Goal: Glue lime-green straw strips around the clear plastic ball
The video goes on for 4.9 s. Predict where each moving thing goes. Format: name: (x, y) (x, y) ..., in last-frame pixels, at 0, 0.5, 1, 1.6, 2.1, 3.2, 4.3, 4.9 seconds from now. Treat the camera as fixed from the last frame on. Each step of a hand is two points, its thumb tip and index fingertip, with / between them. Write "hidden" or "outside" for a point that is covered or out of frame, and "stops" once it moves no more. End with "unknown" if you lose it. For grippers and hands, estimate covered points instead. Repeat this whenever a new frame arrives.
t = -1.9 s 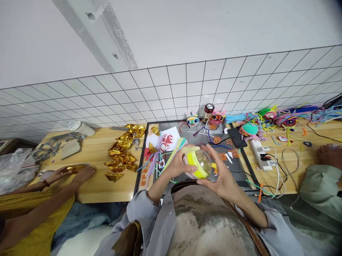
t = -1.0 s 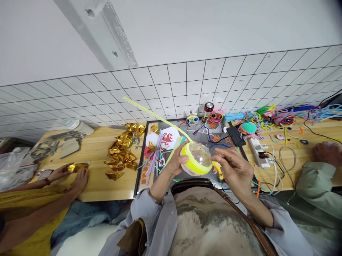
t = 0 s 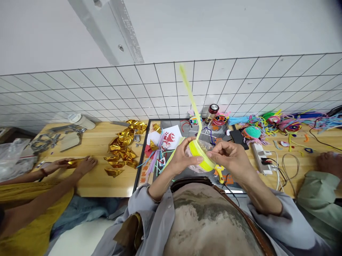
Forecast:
clear plastic ball with lime-green bands: (201, 156) (202, 156) (203, 157) (204, 157) (203, 158) (203, 158) (204, 164) (197, 158)
long lime-green straw strip: (192, 101) (233, 118) (209, 109) (221, 119) (225, 112) (204, 113) (195, 147) (142, 119)
left hand: (204, 160)/(197, 140) (207, 163)/(199, 141) (207, 162)/(199, 142) (210, 163)/(201, 142) (210, 162)/(201, 142) (209, 162)/(199, 143) (207, 169)/(202, 149) (198, 161)/(191, 142)
right hand: (205, 153)/(215, 160) (204, 156)/(215, 159) (209, 155)/(214, 159) (215, 159)/(205, 156) (214, 160)/(205, 158) (213, 161)/(202, 159) (216, 158)/(211, 153) (216, 163)/(218, 163)

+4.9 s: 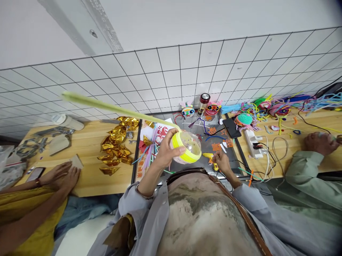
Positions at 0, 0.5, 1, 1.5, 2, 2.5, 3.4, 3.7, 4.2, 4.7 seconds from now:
clear plastic ball with lime-green bands: (186, 147) (185, 147) (186, 146) (188, 151) (190, 153) stops
long lime-green straw strip: (123, 112) (106, 109) (127, 113) (144, 132) (152, 138) (158, 141) (163, 141) stops
yellow hot glue gun: (212, 159) (211, 157) (222, 142) (226, 125) (221, 126) stops
left hand: (186, 150)/(180, 133) (184, 148)/(180, 133) (186, 148)/(181, 132) (188, 155)/(186, 135) (191, 159)/(188, 137) stops
right hand: (210, 151)/(212, 152) (209, 159)/(212, 156) (219, 142)/(219, 147) (219, 134)/(240, 141) (218, 132)/(231, 137) (218, 132)/(233, 140) (220, 134)/(235, 142) (220, 134)/(237, 142) (221, 134)/(239, 143) (221, 135)/(240, 144)

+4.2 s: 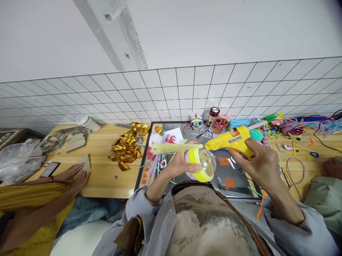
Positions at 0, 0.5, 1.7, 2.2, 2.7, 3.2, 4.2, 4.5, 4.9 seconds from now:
clear plastic ball with lime-green bands: (200, 165) (200, 165) (198, 159) (197, 157) (200, 158) (200, 159) stops
long lime-green straw strip: (176, 148) (177, 148) (179, 145) (182, 151) (237, 174) (258, 192) (255, 200) (253, 200) (249, 201)
yellow hot glue gun: (232, 141) (233, 141) (215, 170) (215, 173) (216, 178) stops
left hand: (203, 171)/(200, 148) (203, 171)/(200, 147) (201, 164)/(197, 144) (201, 161)/(195, 143) (206, 164)/(199, 145) (208, 170)/(201, 147) stops
right hand: (232, 149)/(250, 159) (232, 150)/(252, 160) (211, 168)/(211, 167) unknown

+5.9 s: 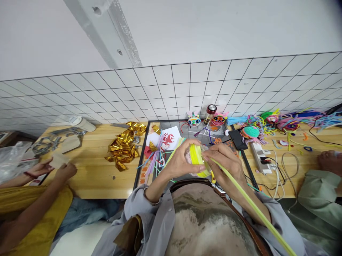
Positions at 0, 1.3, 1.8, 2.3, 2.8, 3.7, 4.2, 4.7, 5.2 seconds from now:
long lime-green straw strip: (247, 198) (247, 199) (250, 201) (237, 202) (246, 203) (241, 208) (219, 208) stops
left hand: (205, 170)/(199, 146) (206, 171)/(200, 149) (206, 172)/(200, 150) (204, 169)/(198, 149) (203, 170)/(197, 149) (201, 169)/(196, 149) (200, 171)/(195, 149) (198, 172)/(194, 149) (194, 186)/(198, 149)
right hand: (207, 157)/(200, 157) (207, 157)/(200, 158) (208, 159)/(200, 159) (207, 163)/(199, 160) (208, 165)/(200, 163) (206, 167)/(200, 163) (202, 173)/(199, 163) (198, 179)/(196, 162) (200, 179)/(200, 163)

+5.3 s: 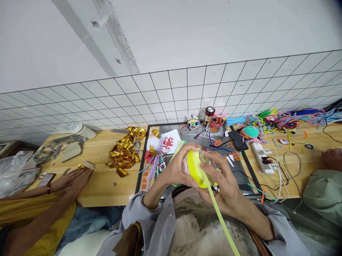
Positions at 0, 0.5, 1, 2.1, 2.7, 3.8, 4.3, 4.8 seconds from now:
long lime-green straw strip: (220, 215) (220, 216) (223, 215) (228, 215) (238, 206) (172, 120) (178, 127) (166, 131)
yellow hot glue gun: (214, 178) (214, 178) (214, 178) (214, 178) (214, 178) (214, 177) (215, 171) (223, 155)
left hand: (196, 195)/(197, 153) (201, 194)/(198, 154) (202, 192)/(198, 154) (202, 202)/(201, 154) (200, 189)/(201, 154) (194, 179)/(189, 146) (191, 183)/(188, 145) (192, 185)/(190, 146)
right hand: (200, 183)/(199, 167) (200, 183)/(200, 168) (201, 181)/(201, 167) (197, 180)/(200, 163) (198, 182)/(200, 159) (207, 164)/(210, 167) (210, 176)/(213, 173) (219, 158)/(220, 161)

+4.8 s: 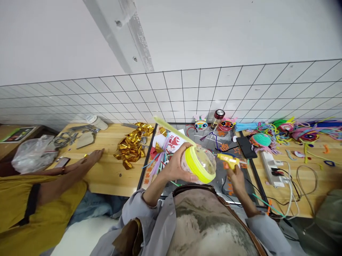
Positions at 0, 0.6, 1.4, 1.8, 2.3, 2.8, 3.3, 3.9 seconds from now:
clear plastic ball with lime-green bands: (199, 164) (201, 169) stops
long lime-green straw strip: (174, 130) (192, 139) (206, 144) (202, 145) (208, 150) (209, 150) stops
yellow hot glue gun: (229, 161) (244, 150) (242, 150) (241, 150) (242, 151) (244, 151) stops
left hand: (195, 186)/(196, 148) (197, 192)/(200, 151) (197, 191)/(202, 152) stops
right hand: (224, 163)/(225, 167) (237, 157)/(244, 160) (237, 157)/(247, 167) (237, 157)/(246, 165) (239, 158)/(248, 168) (240, 158)/(247, 167) (241, 159)/(262, 174) (240, 158)/(249, 166)

